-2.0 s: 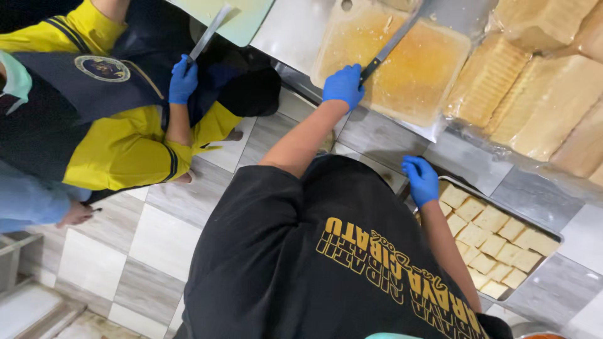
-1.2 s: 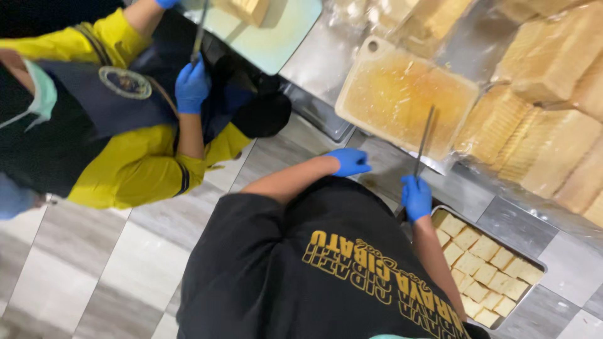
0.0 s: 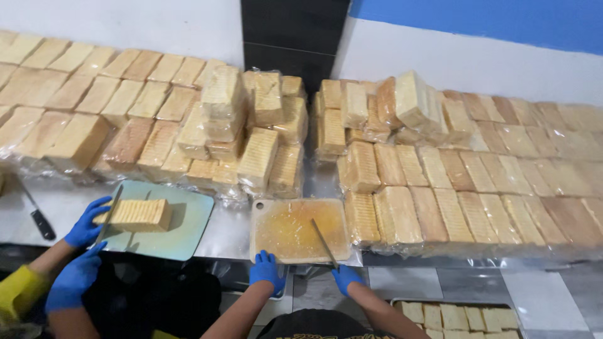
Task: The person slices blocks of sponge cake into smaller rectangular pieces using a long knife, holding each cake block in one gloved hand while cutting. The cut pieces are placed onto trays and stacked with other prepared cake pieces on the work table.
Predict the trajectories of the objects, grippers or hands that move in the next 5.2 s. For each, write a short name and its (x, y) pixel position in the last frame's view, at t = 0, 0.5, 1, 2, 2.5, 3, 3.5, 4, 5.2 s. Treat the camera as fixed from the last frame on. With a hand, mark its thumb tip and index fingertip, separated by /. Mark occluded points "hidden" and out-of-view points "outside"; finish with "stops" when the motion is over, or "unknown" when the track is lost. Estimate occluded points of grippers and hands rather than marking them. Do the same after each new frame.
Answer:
long knife with black handle: (326, 246) (328, 247) (324, 265) (313, 260) (316, 238) (323, 238) (324, 241) (337, 251) (357, 229)
left hand: (286, 277)/(270, 254) (288, 279)/(270, 256) (282, 291)/(263, 259) (282, 282)/(257, 259) (324, 238)/(326, 252) (325, 239)/(327, 240) (320, 227)/(336, 246) (334, 235)/(347, 256) (362, 219)/(363, 236)
right hand: (325, 263)/(334, 264) (326, 265)/(332, 268) (328, 287)/(333, 290) (312, 285)/(314, 286) (324, 268)/(320, 255) (336, 268)/(332, 257) (336, 273)/(331, 280) (348, 286)/(344, 294) (371, 268)/(375, 274)

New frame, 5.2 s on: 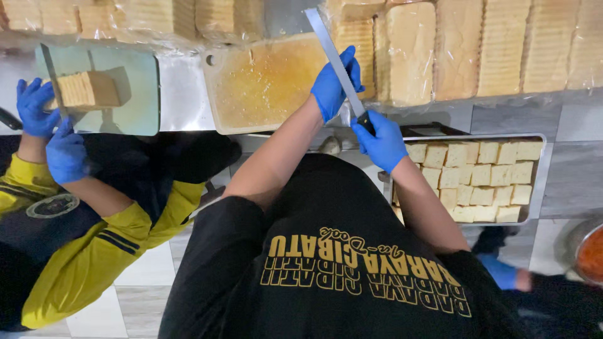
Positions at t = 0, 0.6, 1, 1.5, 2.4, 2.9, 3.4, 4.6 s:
long knife with black handle: (339, 72) (327, 88) (329, 71) (322, 105) (318, 95) (320, 99) (313, 89) (317, 86)
left hand: (351, 50)/(351, 78) (340, 54)/(354, 71) (306, 57)/(342, 63) (290, 99)/(287, 94) (290, 118)/(256, 95) (288, 119)/(253, 96) (290, 119)/(253, 96) (287, 131)/(252, 102)
right hand: (354, 125)/(360, 130) (352, 137)/(345, 144) (350, 112)/(344, 120) (332, 122)/(330, 128) (324, 111)/(323, 126) (326, 116)/(323, 128) (308, 105)/(310, 110) (317, 114)/(315, 107)

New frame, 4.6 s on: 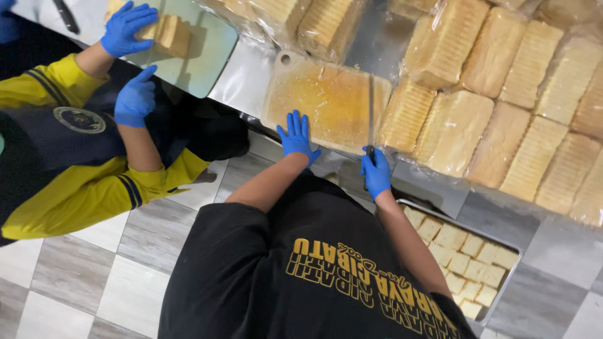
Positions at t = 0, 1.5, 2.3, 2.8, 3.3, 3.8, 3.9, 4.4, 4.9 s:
long knife with black handle: (371, 127) (354, 96) (357, 98) (356, 102) (355, 101) (355, 101) (356, 101) (354, 102) (373, 95)
left hand: (321, 152)/(303, 114) (309, 110)/(303, 117) (309, 107)/(305, 113) (310, 111)/(306, 116) (308, 111)/(305, 115) (308, 112)/(302, 114) (304, 113)/(300, 113) (300, 120)/(297, 118) (308, 143)/(304, 130)
right hand: (361, 150)/(361, 144) (330, 127)/(354, 109) (335, 128)/(358, 110) (335, 129)/(357, 112) (335, 131)/(357, 113) (337, 130)/(356, 114) (337, 131)/(356, 115) (337, 131)/(355, 116) (359, 132)/(360, 121)

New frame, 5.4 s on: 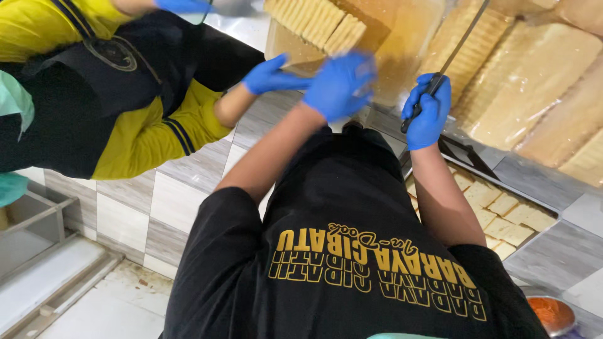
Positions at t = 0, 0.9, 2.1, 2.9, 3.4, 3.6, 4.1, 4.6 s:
long knife with black handle: (452, 57) (514, 27) (426, 49) (426, 50) (430, 64) (446, 37) (442, 76) (419, 54)
ridged sponge cake end block: (346, 36) (421, 60) (391, 22) (400, 44) (407, 65) (424, 80) (439, 108) (439, 99)
left hand: (363, 97)/(370, 74) (387, 38)/(425, 27) (346, 17)/outside (365, 70)/outside (403, 106)/(412, 12) (424, 122)/(418, 11) (436, 169)/(445, 53) (443, 142)/(446, 43)
right hand: (425, 97)/(422, 82) (446, 71)/(477, 37) (439, 133)/(428, 114) (432, 143)/(441, 133) (429, 143)/(442, 139) (433, 135)/(452, 133) (438, 140)/(448, 139) (427, 134)/(423, 118)

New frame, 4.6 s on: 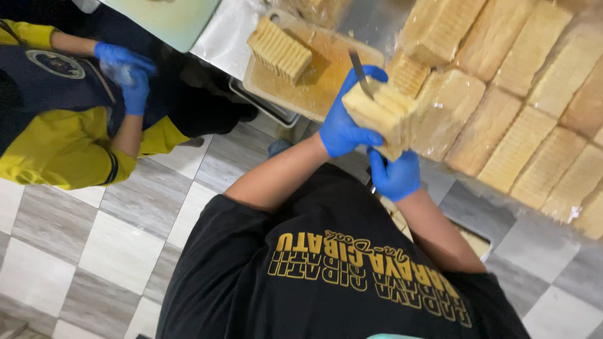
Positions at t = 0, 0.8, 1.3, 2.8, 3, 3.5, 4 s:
long knife with black handle: (365, 87) (432, 85) (399, 88) (385, 69) (367, 69) (378, 72) (379, 66)
ridged sponge cake end block: (380, 115) (343, 88) stops
ridged sponge cake block: (295, 61) (301, 66) (305, 68) (340, 53) (343, 54) (361, 77) (368, 81)
left hand: (384, 143)/(381, 75) (331, 61)/(315, 38) (308, 80)/(298, 53) (309, 52)/(340, 36) (314, 55)/(339, 34) (337, 75)/(350, 47) (348, 85)/(356, 47)
right hand: (374, 150)/(370, 136) (405, 139)/(396, 136) (383, 131)/(376, 128) (381, 119)/(383, 120) (367, 129)/(374, 133) (370, 125)/(374, 130) (376, 133)/(380, 135)

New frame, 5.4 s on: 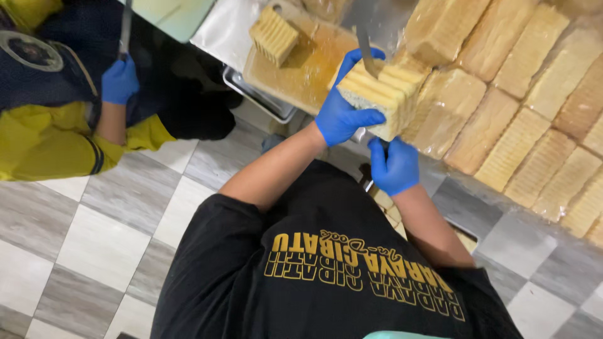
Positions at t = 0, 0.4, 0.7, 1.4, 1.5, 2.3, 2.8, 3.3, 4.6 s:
long knife with black handle: (369, 64) (429, 97) (453, 107) (435, 89) (428, 84) (396, 70) (389, 62) (350, 68) (376, 102)
ridged sponge cake block: (382, 96) (334, 57) (364, 72) (360, 59) stops
ridged sponge cake block: (280, 41) (280, 41) (280, 41) (280, 41) (295, 39) (448, 76) (361, 46) (351, 37) (383, 74)
left hand: (385, 119)/(374, 52) (345, 85)/(330, 46) (367, 79)/(351, 59) (299, 59)/(292, 27) (298, 56)/(291, 26) (324, 68)/(339, 56) (303, 54)/(333, 42) (299, 49)/(328, 34) (367, 131)/(370, 69)
right hand: (373, 141)/(375, 142) (397, 141)/(390, 143) (427, 137)/(416, 142) (411, 125)/(403, 131) (405, 123)/(397, 128) (369, 99)/(375, 86) (374, 100)/(377, 104) (353, 129)/(361, 134) (371, 152)/(381, 155)

